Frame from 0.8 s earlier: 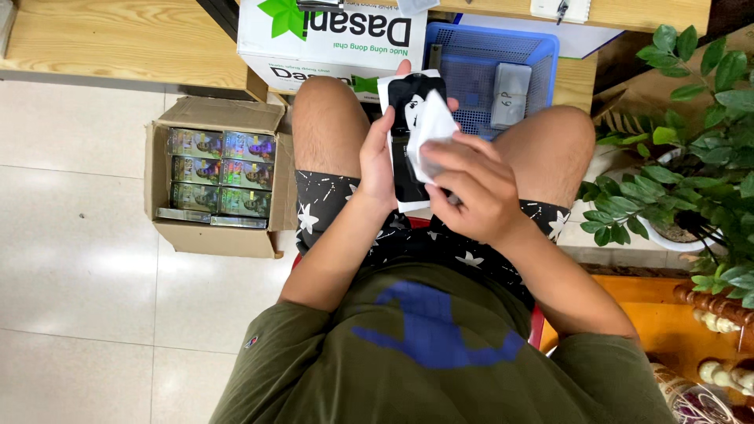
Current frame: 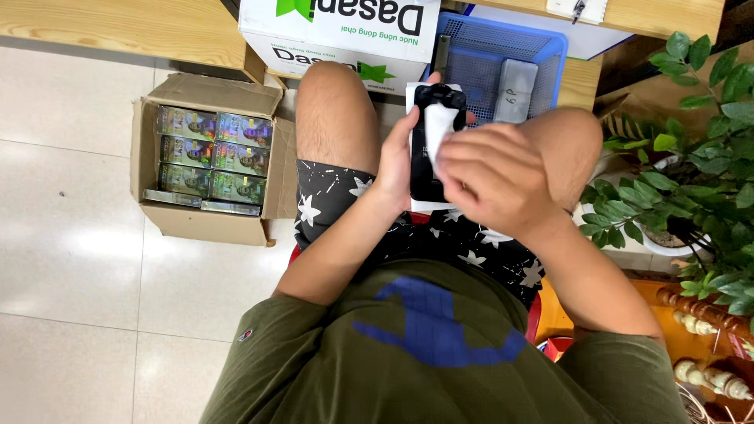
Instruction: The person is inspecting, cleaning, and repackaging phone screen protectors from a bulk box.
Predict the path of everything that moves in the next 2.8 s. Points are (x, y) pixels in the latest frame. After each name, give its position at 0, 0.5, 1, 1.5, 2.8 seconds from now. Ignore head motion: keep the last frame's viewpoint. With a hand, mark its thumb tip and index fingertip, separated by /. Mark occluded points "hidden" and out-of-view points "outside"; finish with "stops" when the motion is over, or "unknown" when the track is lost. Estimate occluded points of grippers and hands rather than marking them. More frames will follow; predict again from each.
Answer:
black phone with white backing sheet: (436, 146) (440, 149) (439, 167) (423, 151) (431, 119)
white cleaning cloth: (442, 134) (423, 168) (455, 115) (420, 175) (444, 119)
left hand: (418, 107)/(440, 79) (411, 111)/(448, 73) (415, 128)/(459, 119) (384, 107)/(425, 72) (395, 117)/(432, 102)
right hand: (437, 162)/(436, 168) (417, 256)/(404, 181) (426, 216)/(427, 115) (400, 272)/(391, 184) (397, 215)/(411, 116)

